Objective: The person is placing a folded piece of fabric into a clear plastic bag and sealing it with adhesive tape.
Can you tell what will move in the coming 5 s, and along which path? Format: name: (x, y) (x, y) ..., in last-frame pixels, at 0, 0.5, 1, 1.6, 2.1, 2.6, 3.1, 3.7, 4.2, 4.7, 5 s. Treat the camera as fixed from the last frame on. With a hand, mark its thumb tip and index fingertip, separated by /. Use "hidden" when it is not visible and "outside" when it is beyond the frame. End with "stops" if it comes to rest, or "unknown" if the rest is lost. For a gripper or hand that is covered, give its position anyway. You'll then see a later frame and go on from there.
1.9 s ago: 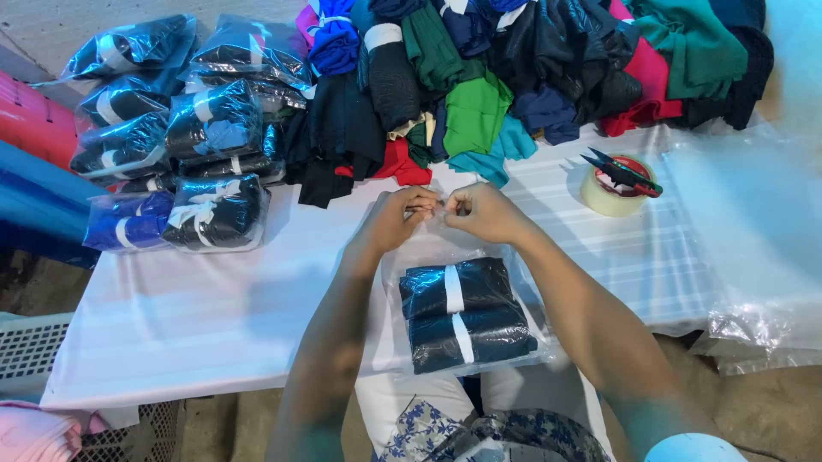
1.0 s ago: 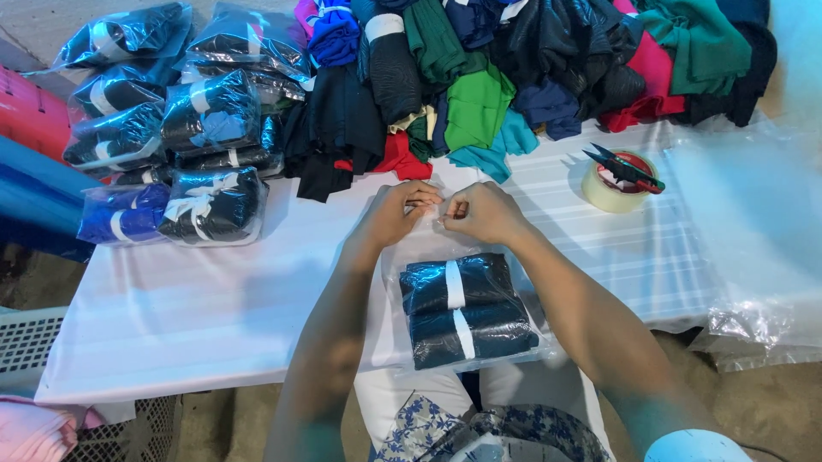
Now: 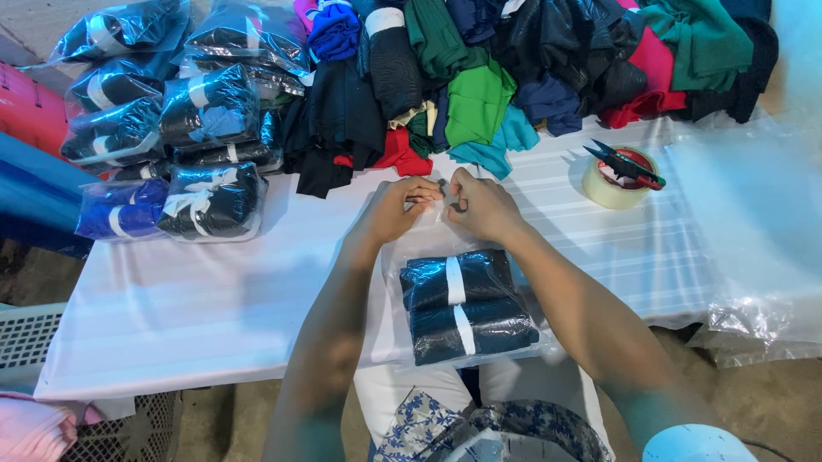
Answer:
clear plastic bag with black fabric bundles: (465, 298) (465, 299) (465, 297) (465, 293) (466, 294) (464, 285) (457, 274) stops
roll of clear adhesive tape: (619, 180) (619, 180) (619, 180) (619, 180) (619, 180) (619, 180) (619, 180) (619, 180) (617, 174) (488, 157) (447, 171)
black thread snips: (627, 166) (627, 166) (627, 166) (627, 166) (627, 166) (627, 166) (627, 166) (627, 166) (619, 153) (517, 156) (473, 168)
left hand: (429, 203)/(441, 190) (429, 204)/(442, 188) (426, 200)/(439, 171) (421, 202)/(415, 175) (420, 212)/(414, 173) (412, 208)/(414, 173) (407, 192)/(409, 176) (415, 185)/(414, 171) (430, 194)/(443, 177) (470, 222)/(425, 126) (447, 203)/(414, 131)
right hand: (451, 212)/(455, 196) (431, 224)/(454, 209) (446, 218)/(453, 203) (462, 196)/(454, 164) (463, 200)/(461, 195) (468, 191)/(465, 183) (473, 176)/(461, 171) (493, 164)/(505, 128) (585, 189)/(646, 158) (471, 188)/(510, 159) (441, 195)/(462, 176)

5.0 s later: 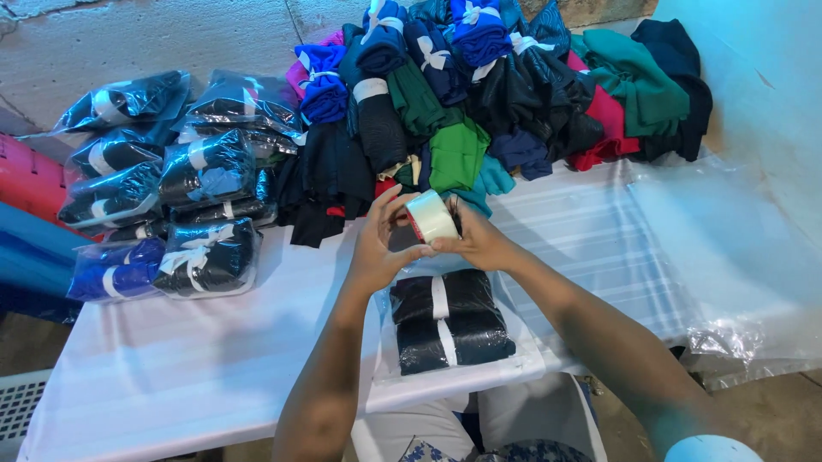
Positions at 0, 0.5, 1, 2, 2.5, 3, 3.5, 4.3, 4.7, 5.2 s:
roll of clear adhesive tape: (432, 219) (432, 236) (433, 244) (433, 246) (430, 249) (428, 251) (425, 251) (421, 244) (425, 246) (428, 250)
black thread snips: (456, 216) (462, 204) (444, 204) (445, 207) (451, 194) (444, 198) (474, 172) (474, 209) (467, 214) (460, 220)
left hand: (434, 250)/(400, 185) (431, 250)/(406, 194) (441, 252)/(415, 199) (435, 241)/(418, 208) (435, 241)/(407, 194) (437, 246)/(408, 184) (436, 249)/(422, 194) (432, 248)/(423, 207) (438, 254)/(431, 212) (440, 258)/(435, 214)
right hand: (428, 242)/(446, 223) (436, 214)/(459, 206) (431, 213)/(442, 208) (439, 206)/(447, 202) (427, 198)/(452, 196) (420, 200)/(445, 199) (470, 184)/(478, 167) (470, 212)/(467, 202) (460, 219)/(458, 209) (453, 226)/(452, 214)

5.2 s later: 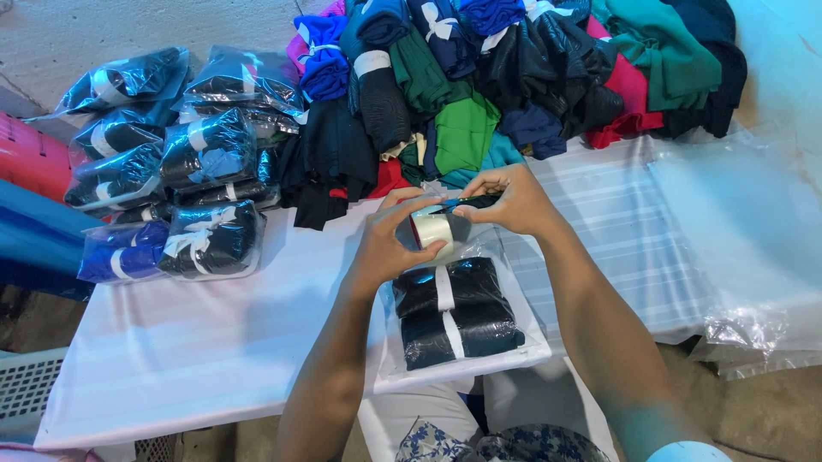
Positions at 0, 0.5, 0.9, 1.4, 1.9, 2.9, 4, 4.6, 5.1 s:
roll of clear adhesive tape: (433, 235) (432, 235) (433, 235) (433, 235) (433, 235) (431, 233) (477, 174) (597, 173) (598, 177)
black thread snips: (467, 203) (465, 203) (466, 203) (468, 204) (465, 207) (460, 209) (485, 169) (587, 161) (591, 168)
left hand: (446, 243)/(439, 197) (446, 244)/(440, 197) (445, 244)/(440, 198) (447, 245)/(442, 199) (447, 245)/(443, 199) (447, 241)/(437, 192) (397, 199)/(370, 163) (405, 224)/(401, 182) (410, 230)/(403, 183)
right hand: (460, 209)/(458, 197) (459, 210)/(457, 197) (460, 210)/(460, 197) (462, 210)/(462, 199) (459, 216)/(459, 198) (450, 213)/(452, 203) (467, 201)/(487, 166) (562, 164)/(615, 167) (458, 209)/(451, 199)

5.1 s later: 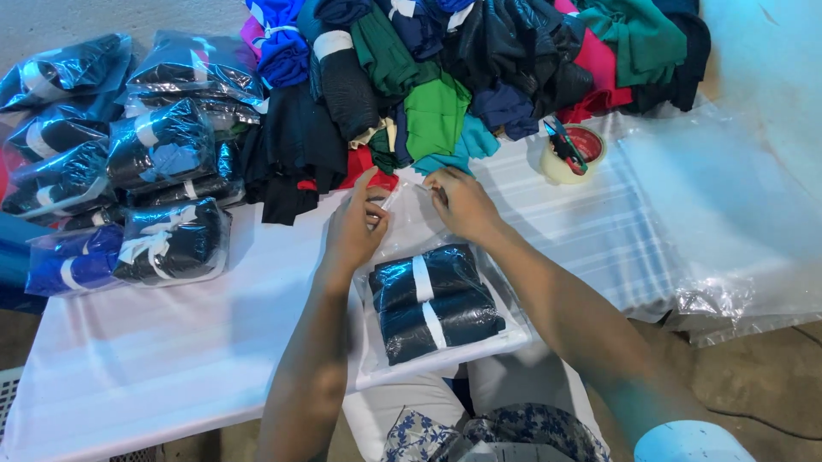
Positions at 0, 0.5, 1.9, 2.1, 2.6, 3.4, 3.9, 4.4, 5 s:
left hand: (385, 220)/(375, 171) (380, 211)/(370, 176) (379, 209)/(370, 174) (378, 209)/(370, 175) (383, 216)/(379, 181) (393, 218)/(383, 188) (395, 219)/(396, 192) (394, 218)/(386, 183) (396, 220)/(384, 177)
right hand: (434, 195)/(426, 185) (429, 202)/(423, 184) (419, 208)/(418, 198) (418, 201)/(414, 196) (422, 198)/(414, 196) (425, 210)/(421, 207) (420, 213)/(419, 209) (417, 215)/(418, 208) (412, 222)/(418, 209)

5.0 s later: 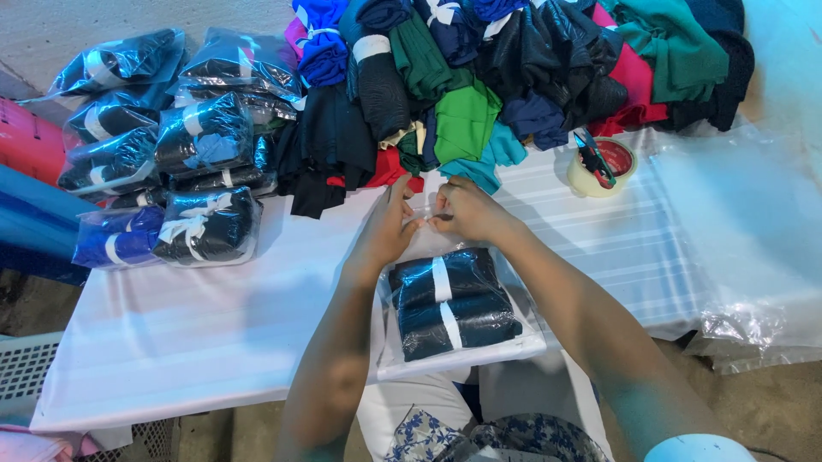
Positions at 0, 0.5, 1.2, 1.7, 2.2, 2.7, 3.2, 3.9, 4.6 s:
left hand: (419, 219)/(410, 177) (424, 231)/(412, 172) (435, 225)/(425, 161) (437, 226)/(430, 161) (426, 220)/(432, 214) (418, 219)/(431, 216) (420, 218)/(431, 215) (425, 226)/(432, 216) (425, 231)/(432, 218)
right hand: (434, 223)/(441, 211) (431, 235)/(443, 211) (448, 202)/(445, 185) (443, 184)/(441, 180) (454, 182)/(451, 183) (436, 225)/(431, 223) (432, 227)/(433, 227) (433, 231)/(435, 224) (443, 226)/(444, 207)

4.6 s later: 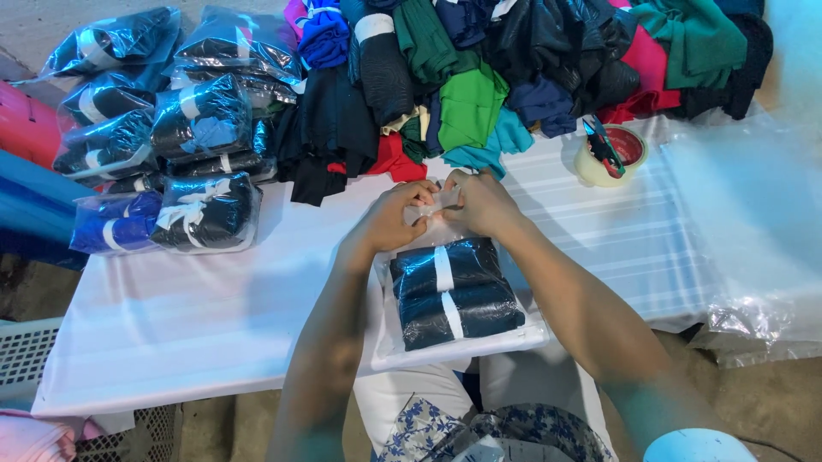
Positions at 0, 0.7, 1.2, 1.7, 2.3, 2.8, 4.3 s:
roll of clear adhesive tape: (610, 155) (610, 155) (610, 155) (610, 155) (610, 155) (608, 162) (436, 206)
black thread snips: (604, 146) (604, 146) (604, 146) (604, 146) (604, 146) (603, 140) (486, 169)
left hand: (428, 220)/(435, 206) (421, 212)/(434, 205) (398, 194)/(401, 185) (416, 211)/(412, 198) (405, 205)/(413, 197) (399, 202)/(410, 192) (448, 219)/(432, 170)
right hand: (446, 214)/(447, 194) (447, 215)/(460, 191) (453, 211)/(458, 189) (460, 198)/(455, 190) (480, 176)/(484, 155) (583, 146)/(633, 134) (445, 183)/(452, 167)

